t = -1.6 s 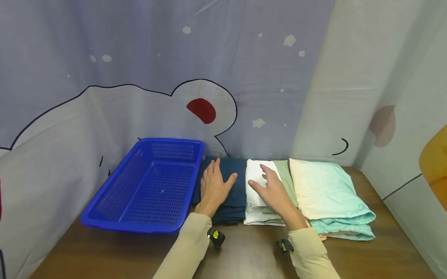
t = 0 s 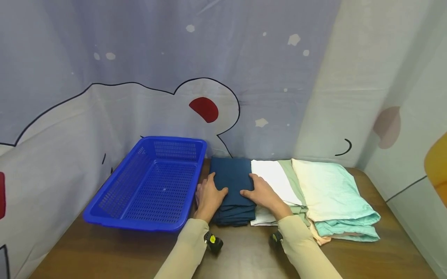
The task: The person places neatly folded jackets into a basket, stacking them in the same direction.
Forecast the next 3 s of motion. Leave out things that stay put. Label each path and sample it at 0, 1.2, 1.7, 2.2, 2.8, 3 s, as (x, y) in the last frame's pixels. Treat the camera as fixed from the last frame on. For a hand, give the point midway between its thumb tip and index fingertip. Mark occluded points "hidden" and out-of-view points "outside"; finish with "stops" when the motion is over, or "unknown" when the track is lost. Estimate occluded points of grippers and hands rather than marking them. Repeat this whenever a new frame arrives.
folded dark blue jacket: (232, 190) (239, 183) (244, 175) (241, 167) (227, 160) (220, 159)
left hand: (218, 179) (222, 166) (225, 160) (221, 151) (208, 144) (201, 142)
right hand: (244, 182) (249, 169) (255, 162) (254, 154) (242, 149) (237, 148)

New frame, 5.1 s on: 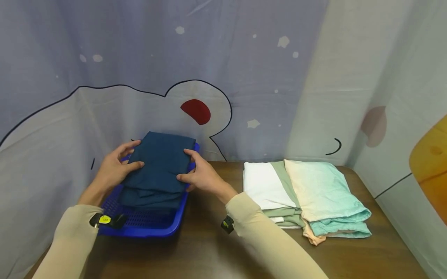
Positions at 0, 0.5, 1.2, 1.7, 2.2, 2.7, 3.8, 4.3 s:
folded dark blue jacket: (160, 169) (155, 177) (154, 182) (153, 185) (152, 194) stops
left hand: (142, 151) (137, 157) (137, 165) (137, 166) (139, 169) (142, 168) (176, 158) (199, 158)
right hand: (179, 163) (174, 168) (170, 172) (170, 174) (170, 175) (172, 172) (209, 165) (229, 166)

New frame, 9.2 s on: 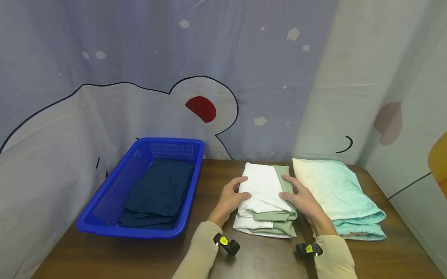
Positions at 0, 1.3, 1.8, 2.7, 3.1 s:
folded white and green jacket: (265, 198) (266, 190) (262, 187) (233, 174) (216, 173)
left hand: (247, 186) (245, 178) (240, 175) (211, 161) (195, 159)
right hand: (278, 183) (281, 176) (277, 171) (254, 158) (238, 157)

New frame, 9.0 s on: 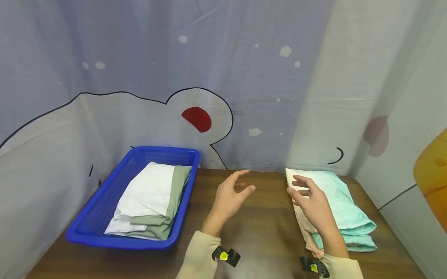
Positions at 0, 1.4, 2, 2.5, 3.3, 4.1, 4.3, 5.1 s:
folded mint and peach jacket: (328, 209) (328, 209) (315, 211) (311, 211) (300, 212) (293, 206) (291, 205) (285, 199)
left hand: (249, 178) (300, 204) (285, 200) (278, 195) (271, 193) (265, 188) (264, 187) (255, 180)
right hand: (287, 180) (343, 200) (337, 204) (328, 200) (315, 196) (310, 192) (309, 190) (305, 182)

